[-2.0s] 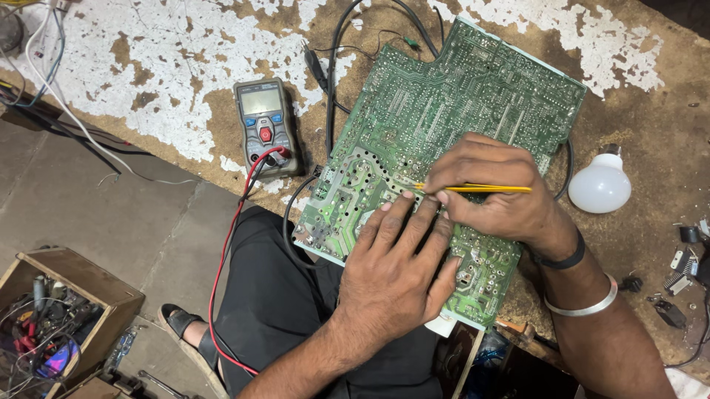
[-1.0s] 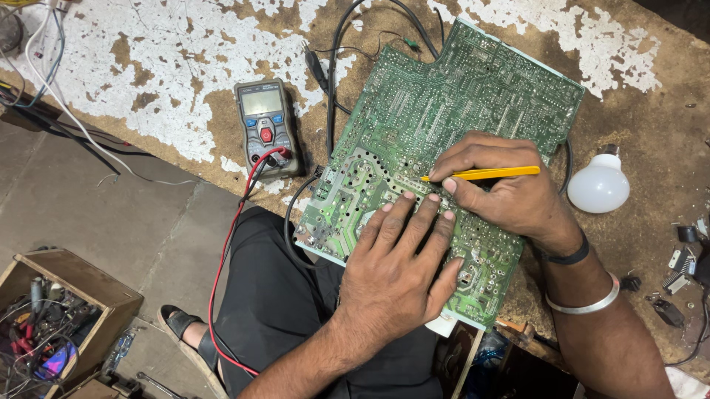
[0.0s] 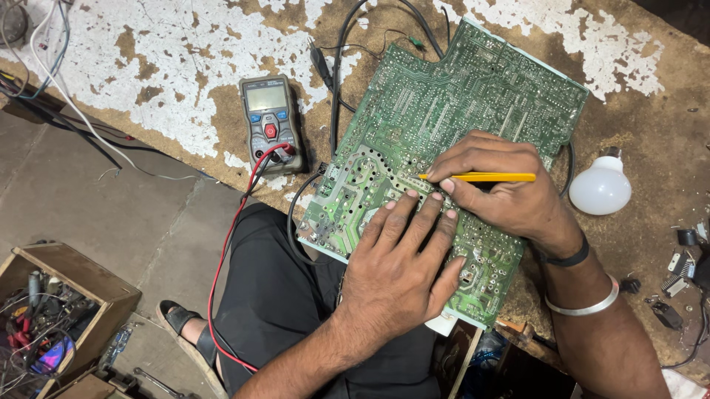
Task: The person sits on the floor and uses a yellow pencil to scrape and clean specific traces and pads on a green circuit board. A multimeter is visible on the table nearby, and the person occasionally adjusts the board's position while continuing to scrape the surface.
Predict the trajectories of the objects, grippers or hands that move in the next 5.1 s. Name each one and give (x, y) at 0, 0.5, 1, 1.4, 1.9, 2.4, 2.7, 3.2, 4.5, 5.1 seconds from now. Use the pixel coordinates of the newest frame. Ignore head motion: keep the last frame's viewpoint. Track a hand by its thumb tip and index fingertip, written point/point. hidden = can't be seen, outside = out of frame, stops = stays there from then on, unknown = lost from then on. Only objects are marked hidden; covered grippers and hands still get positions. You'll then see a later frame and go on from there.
yellow tweezers: (479, 177) (474, 171) (476, 176) (478, 184) (494, 162) (472, 162) (466, 168) (466, 170) (463, 169) (460, 166)
right hand: (440, 182)/(434, 174) (435, 181)/(431, 169) (441, 184)/(438, 172) (443, 187)/(436, 175) (447, 168)/(441, 157) (434, 170)/(436, 162) (430, 172)/(434, 166) (428, 173)/(432, 166) (426, 178)/(430, 167) (424, 178)/(427, 166)

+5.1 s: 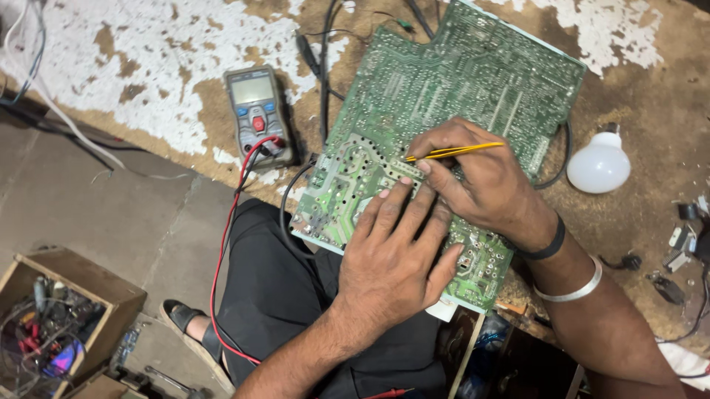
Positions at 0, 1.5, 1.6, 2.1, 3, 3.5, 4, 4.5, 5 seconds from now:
yellow tweezers: (455, 151) (455, 150) (454, 151) (450, 155) (459, 146) (465, 141) (471, 140) stops
right hand: (419, 164)/(421, 152) (423, 165)/(422, 153) (423, 166)/(421, 153) (423, 167)/(419, 153) (422, 163)/(425, 151) (427, 159)/(427, 148) (430, 155)/(432, 145) stops

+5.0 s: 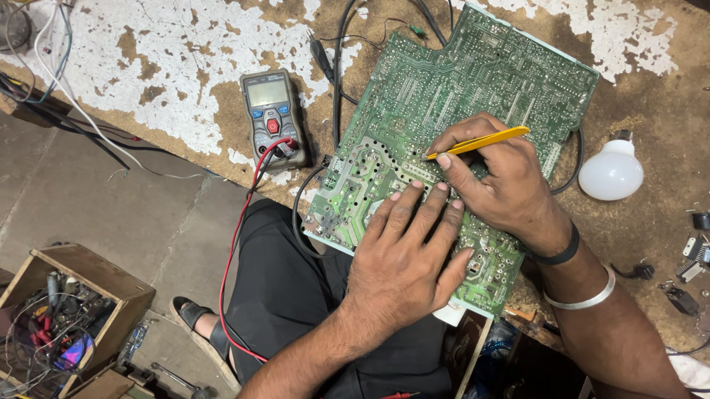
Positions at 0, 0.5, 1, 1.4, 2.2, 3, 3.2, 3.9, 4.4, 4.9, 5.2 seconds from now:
yellow tweezers: (479, 142) (482, 142) (496, 138) (489, 140) (485, 141) (492, 131) (486, 139) (485, 139) (483, 141) (484, 138) (481, 145)

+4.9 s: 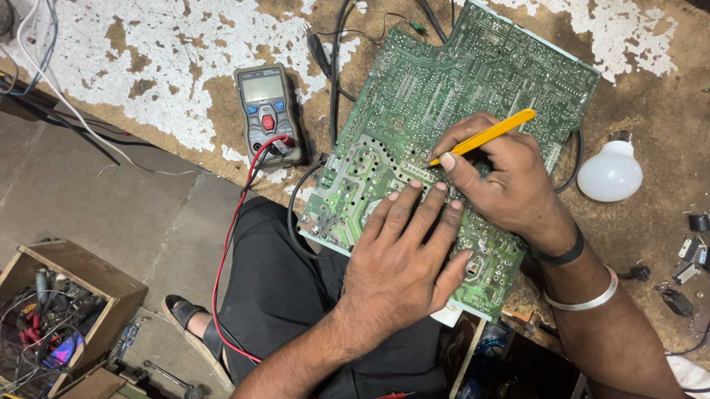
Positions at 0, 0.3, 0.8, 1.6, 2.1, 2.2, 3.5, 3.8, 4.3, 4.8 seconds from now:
yellow tweezers: (484, 137) (480, 144) (472, 180) (478, 163) (480, 156) (480, 152) (483, 137) (482, 139) (484, 137) (489, 143)
right hand: (440, 161)/(440, 153) (439, 165)/(440, 155) (430, 180)/(433, 172) (435, 172)/(439, 163) (438, 169)/(442, 156) (440, 166)/(443, 150) (443, 159)/(445, 151) (441, 161)/(444, 157) (442, 165)/(445, 155) (450, 169)/(448, 160)

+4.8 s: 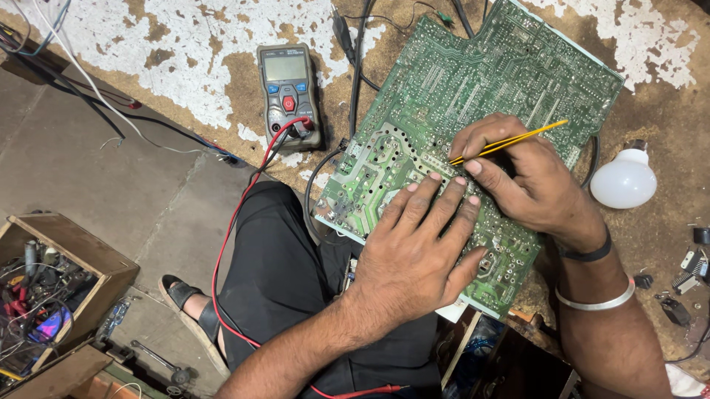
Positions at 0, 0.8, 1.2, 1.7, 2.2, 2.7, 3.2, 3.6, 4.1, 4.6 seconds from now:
right hand: (467, 165)/(466, 156) (472, 154)/(474, 135) (468, 160)/(478, 139) (471, 159)/(479, 145) stops

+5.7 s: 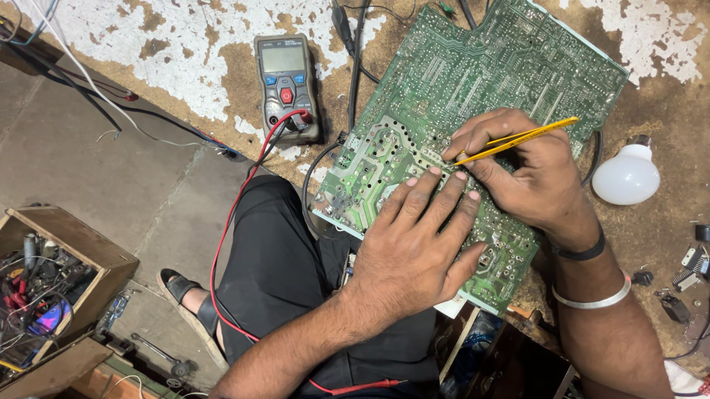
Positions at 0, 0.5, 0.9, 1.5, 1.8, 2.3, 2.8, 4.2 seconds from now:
yellow tweezers: (516, 141) (515, 144) (515, 143) (524, 125) (522, 121) (528, 130) (517, 130) (520, 128)
left hand: (481, 250)/(470, 196) (481, 249)/(470, 193) (481, 248)/(470, 193) (480, 249)/(469, 195) (479, 250)/(468, 196) (479, 246)/(468, 195) (480, 245)/(467, 193) (474, 244)/(462, 211)
right hand: (465, 157)/(472, 146) (465, 156)/(469, 147) (463, 158)/(471, 146) (470, 151)/(481, 131) (476, 156)/(482, 133) (478, 152)/(484, 137) (473, 154)/(471, 140) (472, 151)/(469, 140)

